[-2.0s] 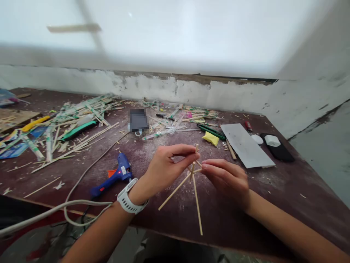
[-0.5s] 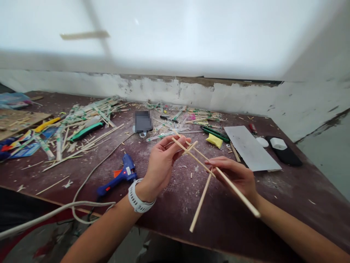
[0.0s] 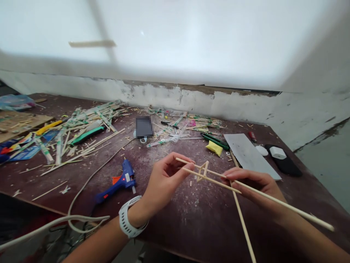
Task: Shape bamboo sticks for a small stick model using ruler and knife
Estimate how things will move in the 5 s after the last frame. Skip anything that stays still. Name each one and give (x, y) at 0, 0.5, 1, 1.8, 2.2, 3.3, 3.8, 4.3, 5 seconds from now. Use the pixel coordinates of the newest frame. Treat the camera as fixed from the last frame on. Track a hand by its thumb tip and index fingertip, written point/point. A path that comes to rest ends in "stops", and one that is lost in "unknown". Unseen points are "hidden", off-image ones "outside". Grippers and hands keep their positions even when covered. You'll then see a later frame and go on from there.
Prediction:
glued bamboo stick model: (223, 183) (236, 201) (233, 199) (229, 198) (228, 198) (228, 199) (228, 195) (225, 189) (223, 186)
left hand: (195, 165)/(193, 165) (200, 187)/(203, 185) (190, 172)/(190, 161) (190, 170)/(192, 171) (212, 216)/(220, 182) (208, 205)/(218, 184) (206, 199)/(214, 177) (202, 181)/(194, 148) (155, 129)/(145, 125)
right hand: (232, 185)/(226, 181) (249, 206)/(245, 202) (245, 202)/(241, 196) (241, 199)/(237, 195) (238, 202)/(234, 198) (238, 200)/(233, 198) (236, 196)/(229, 192) (234, 190)/(227, 185) (234, 190)/(226, 183)

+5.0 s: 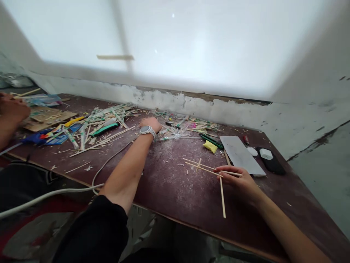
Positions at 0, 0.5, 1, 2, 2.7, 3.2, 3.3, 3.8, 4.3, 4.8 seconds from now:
glued bamboo stick model: (212, 172) (211, 171) (210, 173) (210, 174) (211, 173) (210, 167) (210, 165) (210, 166) (209, 165) (206, 165)
left hand: (161, 127)/(153, 123) (159, 125)/(150, 121) (162, 118)/(155, 117) (180, 129)/(176, 128) (186, 151)/(189, 149) (195, 177)/(198, 153) (193, 174)/(198, 150) (192, 170)/(192, 147) (189, 155)/(188, 150) (194, 162)/(193, 160)
right hand: (220, 173)/(215, 171) (218, 172)/(215, 170) (218, 175)/(214, 171) (217, 174)/(214, 173) (218, 174)/(214, 172) (217, 166)/(214, 166) (217, 164)/(214, 163) (217, 166)/(214, 165) (217, 168)/(216, 166) (214, 171)/(214, 167)

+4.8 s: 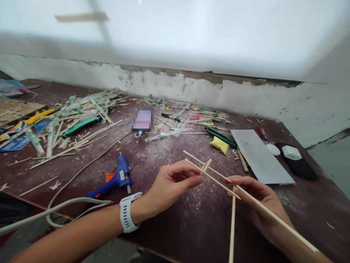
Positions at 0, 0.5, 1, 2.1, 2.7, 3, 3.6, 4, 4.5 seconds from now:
glued bamboo stick model: (222, 182) (222, 184) (221, 192) (224, 182) (223, 178) (241, 158) (217, 182) (211, 190) (226, 183)
left hand: (204, 181)/(203, 178) (201, 176)/(200, 170) (202, 183)/(202, 181) (205, 185)/(202, 170) (200, 174)/(195, 168) (179, 149)/(174, 148) (208, 186)/(201, 157) (205, 178)/(207, 174) (199, 166)/(201, 166)
right hand: (233, 191)/(231, 181) (235, 195)/(235, 188) (235, 205)/(234, 198) (234, 192)/(234, 187) (232, 192)/(229, 188) (246, 172)/(245, 167) (230, 192)/(224, 191) (226, 204)/(220, 203) (241, 195)/(241, 191)

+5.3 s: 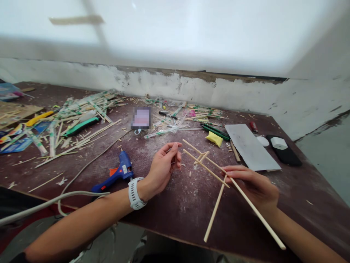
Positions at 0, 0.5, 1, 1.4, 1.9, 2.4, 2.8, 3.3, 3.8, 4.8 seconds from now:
glued bamboo stick model: (217, 172) (231, 152) (231, 147) (213, 166) (230, 152) (233, 148) (237, 148) (228, 142) (208, 149) hidden
left hand: (181, 145)/(181, 146) (163, 138)/(163, 140) (189, 150)/(189, 151) (201, 164)/(189, 144) (200, 163)/(202, 166) (208, 175)/(201, 158) (208, 177)/(208, 180) (198, 157)/(200, 163) (200, 168)/(200, 176) unknown
right hand: (229, 179)/(227, 177) (239, 162)/(239, 157) (238, 156)/(238, 152) (224, 175)/(222, 171) (237, 163)/(237, 159) (239, 156)/(239, 153) (242, 155)/(242, 152) (235, 151)/(235, 148) (215, 158)/(210, 155) (207, 144)/(198, 141)

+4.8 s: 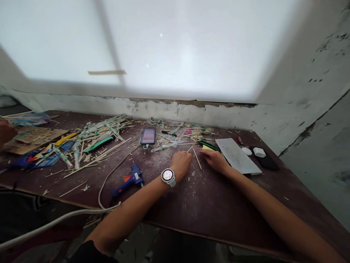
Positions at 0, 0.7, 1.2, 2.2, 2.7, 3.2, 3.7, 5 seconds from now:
small yellow packet: (207, 148) (206, 150) (209, 153) (223, 139) (224, 142) (223, 142) (218, 146) hidden
right hand: (203, 155)/(196, 153) (209, 154)/(207, 149) (211, 157)/(209, 151) (222, 142)/(224, 138) (223, 144)/(224, 141) (223, 143)/(224, 141) (220, 147)/(219, 144) (204, 133)/(205, 129)

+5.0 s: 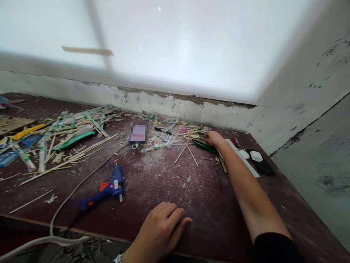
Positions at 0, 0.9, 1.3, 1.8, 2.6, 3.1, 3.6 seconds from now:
pair of bamboo chopsticks: hidden (221, 152) (210, 173) (208, 162) (184, 152) (197, 175) (198, 180)
clear green-printed chopstick wrapper: hidden (220, 155) (214, 182) (212, 175) (234, 152) (239, 157) (239, 157)
left hand: (186, 218)/(184, 221) (188, 223)/(189, 222) (215, 221)/(209, 217) (207, 173)/(204, 157) (177, 146)/(179, 150) (195, 161)/(193, 168) (202, 176)/(206, 174)
right hand: (201, 132)/(202, 128) (229, 139)/(233, 140) (212, 165)/(214, 165) (203, 178)/(203, 179) (232, 152)/(230, 157) (212, 165)/(207, 165) (196, 192)/(196, 194)

